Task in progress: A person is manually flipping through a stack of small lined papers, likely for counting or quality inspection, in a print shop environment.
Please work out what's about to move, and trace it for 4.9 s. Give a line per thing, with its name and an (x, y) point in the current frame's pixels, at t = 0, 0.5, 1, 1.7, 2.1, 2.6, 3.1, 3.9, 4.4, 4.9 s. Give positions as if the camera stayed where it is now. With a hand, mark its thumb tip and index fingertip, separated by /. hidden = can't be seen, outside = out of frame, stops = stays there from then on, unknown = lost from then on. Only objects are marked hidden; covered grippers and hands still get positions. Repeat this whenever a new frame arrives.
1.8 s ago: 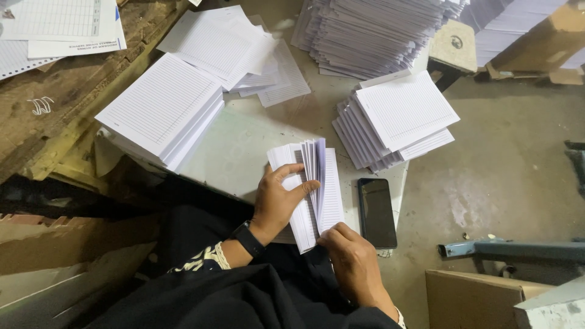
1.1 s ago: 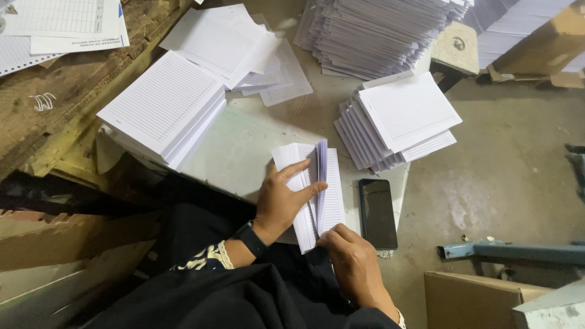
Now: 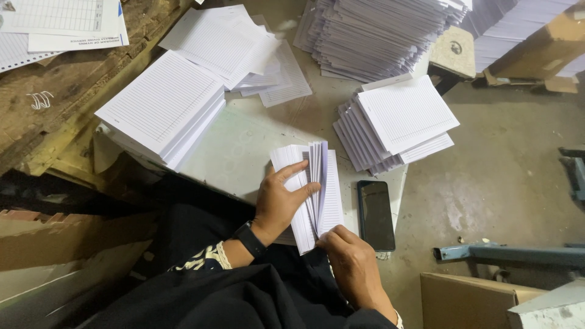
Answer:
left hand: (319, 186)/(305, 162) (305, 183)/(307, 163) (322, 190)/(306, 164) (320, 189)/(305, 164) (308, 186)/(308, 158) (323, 191)/(308, 166) (321, 190)/(306, 166) (309, 186)/(308, 165) (321, 192)/(307, 165) (319, 190)/(307, 167)
right hand: (327, 241)/(321, 247) (330, 236)/(338, 242) (326, 239)/(324, 246) (326, 239)/(324, 246) (329, 235)/(336, 241) (329, 241)/(323, 247) (328, 239)/(325, 247) (327, 239)/(330, 244) (325, 241)/(326, 249) (327, 241)/(325, 247)

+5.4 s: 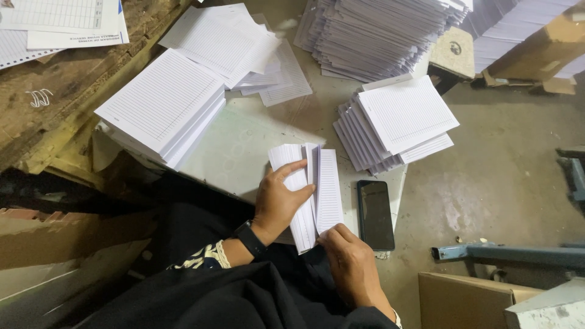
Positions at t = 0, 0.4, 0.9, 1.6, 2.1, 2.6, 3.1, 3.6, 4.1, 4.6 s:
small batch of lined sheets: (300, 195) (299, 192) (308, 185) (336, 184) (335, 182) (342, 196) (350, 197) (328, 182) (299, 191) (310, 169)
left hand: (313, 186)/(304, 162) (309, 185)/(304, 157) (275, 163)/(250, 130) (317, 189)/(310, 163) (313, 191)/(309, 160) (313, 189)/(321, 181) (318, 190)/(326, 183) (305, 172)/(304, 157) (274, 166)/(293, 161) (277, 161)/(292, 145)
right hand: (325, 239)/(325, 247) (324, 217)/(328, 193) (325, 197)/(324, 176) (337, 194)/(353, 177) (334, 195)/(346, 178) (341, 203)/(346, 193) (343, 200)/(350, 187) (332, 201)/(340, 182) (321, 247)/(331, 254) (339, 215)/(341, 203)

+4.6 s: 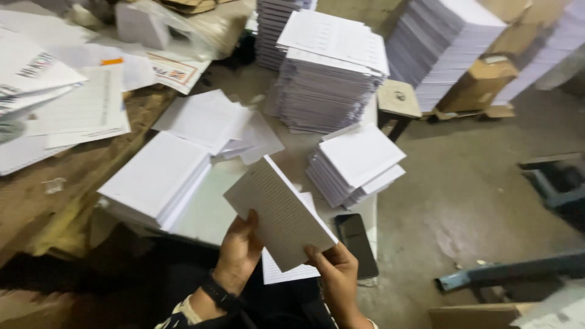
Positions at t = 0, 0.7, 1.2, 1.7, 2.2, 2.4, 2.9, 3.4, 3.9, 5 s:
small batch of lined sheets: (279, 213) (370, 152) (368, 150) stops
thick stack of lined sheets: (285, 271) (285, 271) (285, 271) (285, 271) (290, 221) (289, 221) (294, 222) (297, 221) (293, 224) (283, 203)
left hand: (251, 211)/(263, 196) (263, 221)/(269, 223) (259, 224)/(263, 223) (263, 234)/(266, 230) (261, 259)/(253, 237) (282, 291)/(259, 241) (276, 286)/(270, 246) (280, 285)/(273, 248) (296, 238)/(298, 228) (297, 227)/(299, 225)
right hand: (310, 249)/(311, 239) (399, 175)/(396, 176) (396, 168)/(395, 166) (402, 169)/(398, 176) (322, 267)/(332, 243) (311, 279)/(325, 239) (319, 281)/(322, 241) (318, 279)/(322, 242) (317, 279)/(322, 242) (325, 263)/(330, 270)

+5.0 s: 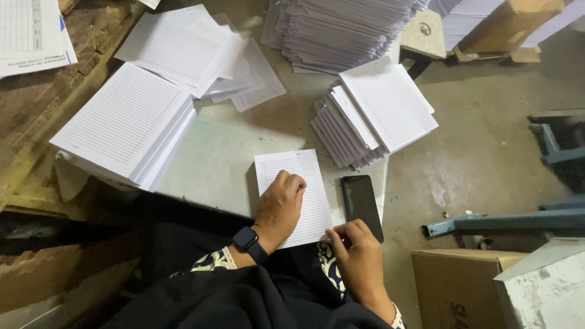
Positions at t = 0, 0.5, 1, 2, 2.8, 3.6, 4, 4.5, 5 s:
left hand: (300, 190)/(302, 188) (295, 187)/(298, 185) (294, 184)/(293, 174) (308, 184)/(289, 175) (284, 179)/(277, 186) (301, 191)/(300, 176) (296, 189)/(299, 177) (309, 189)/(297, 170) (310, 193)/(294, 169)
right hand: (330, 232)/(334, 239) (316, 231)/(332, 240) (312, 237)/(325, 244) (318, 250)/(310, 248) (345, 219)/(327, 219) (313, 239)/(326, 247) (312, 239)/(327, 248) (315, 244)/(319, 252) (314, 243)/(328, 254)

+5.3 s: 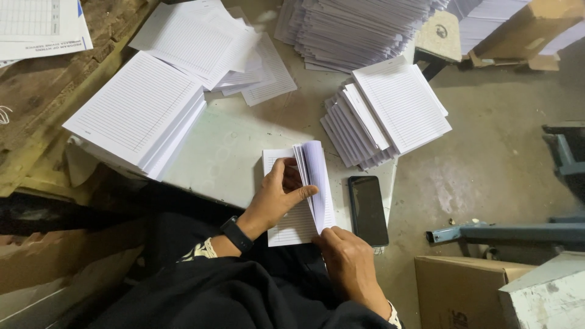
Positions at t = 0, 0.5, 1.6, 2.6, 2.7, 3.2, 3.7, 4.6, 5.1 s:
left hand: (316, 189)/(300, 164) (311, 192)/(270, 137) (313, 187)/(294, 168) (313, 187)/(296, 175) (310, 183)/(295, 167) (316, 189)/(300, 176) (311, 186)/(295, 168) (314, 187)/(299, 175) (303, 180)/(303, 176)

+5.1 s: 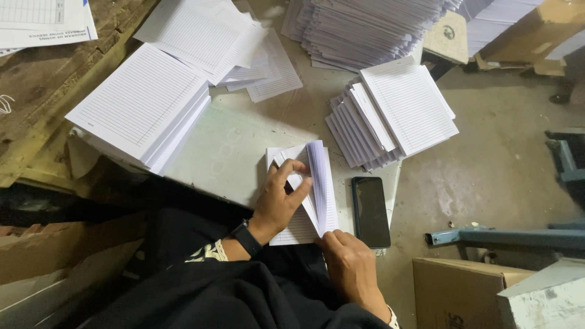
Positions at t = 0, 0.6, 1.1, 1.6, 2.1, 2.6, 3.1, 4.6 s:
left hand: (309, 179)/(308, 174) (320, 188)/(303, 172) (311, 179)/(307, 173) (321, 186)/(303, 173) (304, 180)/(296, 150) (319, 187)/(304, 171) (306, 180)/(289, 143) (321, 187)/(305, 168)

